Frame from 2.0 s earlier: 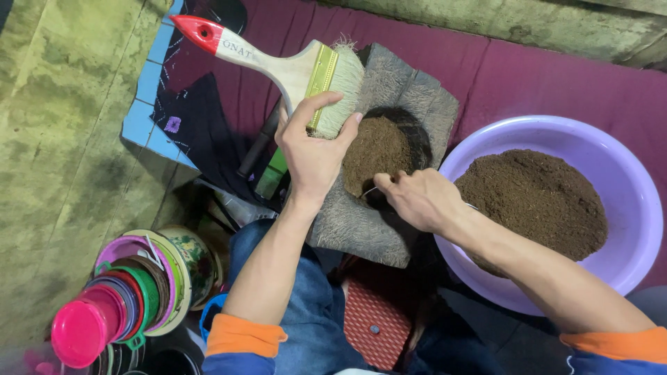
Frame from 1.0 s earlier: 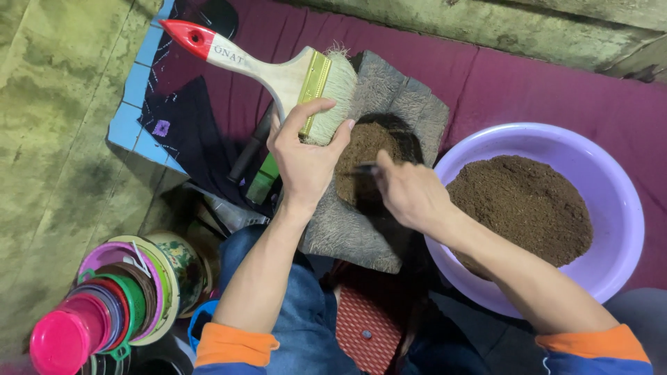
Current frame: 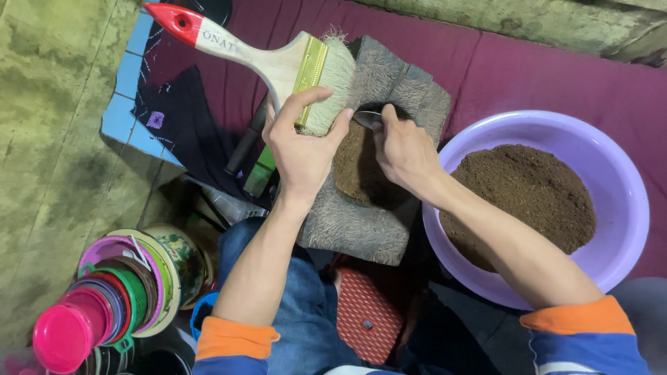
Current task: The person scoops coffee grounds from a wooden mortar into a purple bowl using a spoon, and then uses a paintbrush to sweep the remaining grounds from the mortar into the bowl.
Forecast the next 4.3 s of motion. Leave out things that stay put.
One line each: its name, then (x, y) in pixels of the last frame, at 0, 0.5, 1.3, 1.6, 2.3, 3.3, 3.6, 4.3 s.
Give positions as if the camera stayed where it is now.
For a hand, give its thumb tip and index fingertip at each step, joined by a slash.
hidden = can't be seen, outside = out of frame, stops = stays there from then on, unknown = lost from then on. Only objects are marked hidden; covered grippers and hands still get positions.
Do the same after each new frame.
metal spoon: (370, 120) (351, 180) (358, 167) (376, 148) (368, 164) (376, 157) (380, 132) (388, 124)
right hand: (380, 128)/(386, 130) (373, 185)/(365, 179) (373, 175)/(377, 176) (385, 158)/(390, 160) (386, 174)/(388, 173) (389, 162)/(394, 163) (398, 148)/(397, 145) (411, 144)/(409, 134)

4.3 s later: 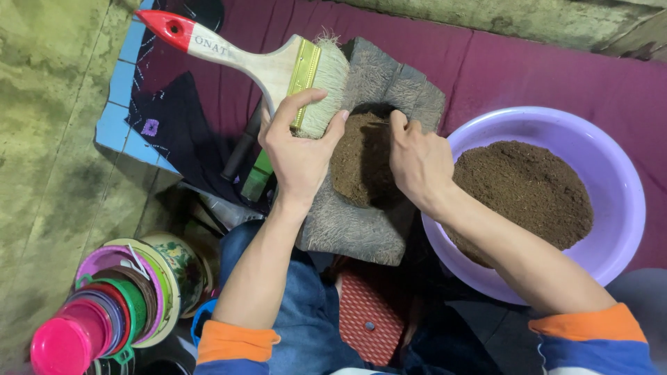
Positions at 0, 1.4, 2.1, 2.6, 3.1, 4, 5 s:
metal spoon: (384, 122) (383, 126) (373, 122) (367, 122) (361, 122) (353, 131) (352, 147)
right hand: (406, 141)/(405, 131) (402, 143)/(401, 135) (390, 135)/(393, 133) (366, 180)/(359, 164) (381, 136)/(381, 128) (367, 144)/(370, 137) (357, 154)/(369, 159)

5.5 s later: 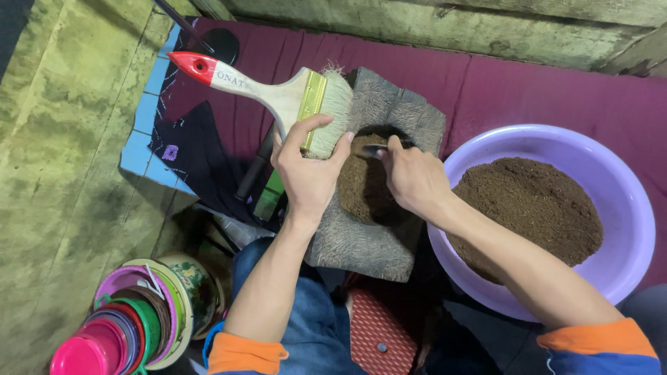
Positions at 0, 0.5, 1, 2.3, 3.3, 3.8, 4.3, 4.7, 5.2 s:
metal spoon: (375, 150) (355, 195) (367, 154) (369, 156) (356, 147) (362, 182) (355, 155) (352, 196) (349, 157)
right hand: (382, 156)/(394, 160) (367, 199)/(372, 202) (374, 157)/(386, 165) (380, 159)/(388, 163) (359, 151)/(371, 157) (373, 180)/(384, 183) (360, 160)/(372, 163) (360, 198)/(373, 199) (350, 166)/(362, 169)

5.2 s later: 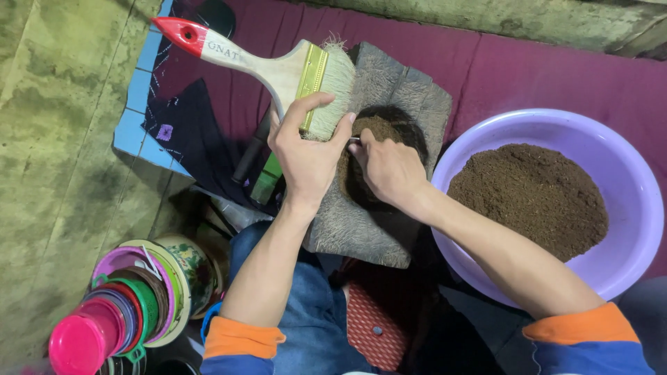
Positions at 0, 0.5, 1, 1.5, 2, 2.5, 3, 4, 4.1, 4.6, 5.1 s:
metal spoon: (354, 140) (375, 166) (347, 171) (358, 159) (363, 195) (356, 137) (368, 178) (363, 148) (356, 154) (376, 164) (374, 150)
right hand: (354, 149)/(367, 152) (395, 164)/(395, 165) (373, 177)/(367, 173) (381, 160)/(382, 157) (390, 188)/(383, 187) (363, 143)/(369, 147) (388, 174)/(388, 177) (382, 145)/(379, 140) (378, 149)/(369, 151) (392, 166)/(395, 164) (370, 162)/(368, 157)

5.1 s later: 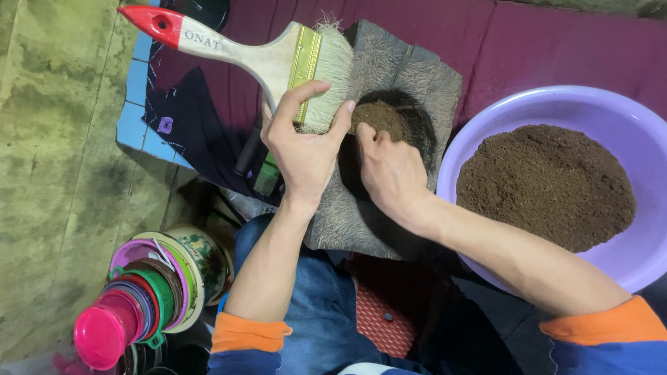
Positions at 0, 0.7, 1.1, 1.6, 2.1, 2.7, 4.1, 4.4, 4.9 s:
wide paintbrush with red-tipped handle: (261, 59) (262, 62) (260, 61) (262, 61) (262, 64) (262, 65) (257, 107) (262, 107) (267, 107)
metal spoon: (376, 137) (372, 115) (354, 166) (360, 123) (375, 125) (361, 174) (355, 143) (374, 182) (367, 130)
left hand: (356, 105)/(332, 87) (354, 106)/(331, 90) (353, 106)/(330, 89) (356, 106)/(331, 90) (347, 106)/(326, 92) (353, 113)/(333, 99) (338, 132)/(333, 133) (338, 133)/(335, 131) (334, 139)/(334, 140)
right hand: (371, 149)/(370, 144) (388, 131)/(390, 121) (378, 176)/(374, 170) (375, 144)/(375, 131) (388, 137)/(396, 134) (394, 169)/(385, 168) (385, 146)/(376, 145) (400, 175)/(395, 175) (395, 136)/(391, 134)

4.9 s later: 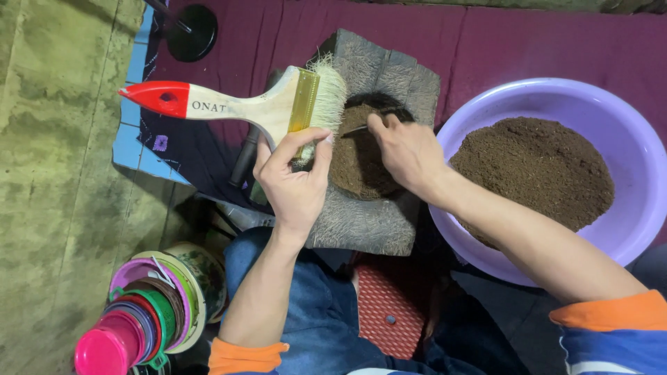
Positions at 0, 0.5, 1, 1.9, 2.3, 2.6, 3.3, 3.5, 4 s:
wide paintbrush with red-tipped handle: (262, 108) (306, 109) (345, 108) (433, 68) (420, 60) (408, 128) (462, 96) (453, 139) (416, 183)
metal spoon: (357, 130) (426, 128) (440, 152) (471, 88) (451, 88) (436, 148) (455, 121) (455, 166) (423, 214)
left hand: (327, 136)/(327, 135) (347, 144)/(354, 145) (370, 159)/(375, 145) (393, 102)/(416, 60) (393, 53)/(417, 54) (384, 118)/(403, 122) (438, 73)/(444, 81) (413, 124)/(435, 132) (372, 193)/(392, 175)
right hand: (385, 135)/(380, 132) (389, 148)/(403, 113) (405, 166)/(399, 143) (417, 110)/(429, 84) (438, 60)/(445, 81) (444, 149)/(429, 124) (474, 114)/(468, 96) (467, 159)/(466, 149) (430, 208)/(421, 195)

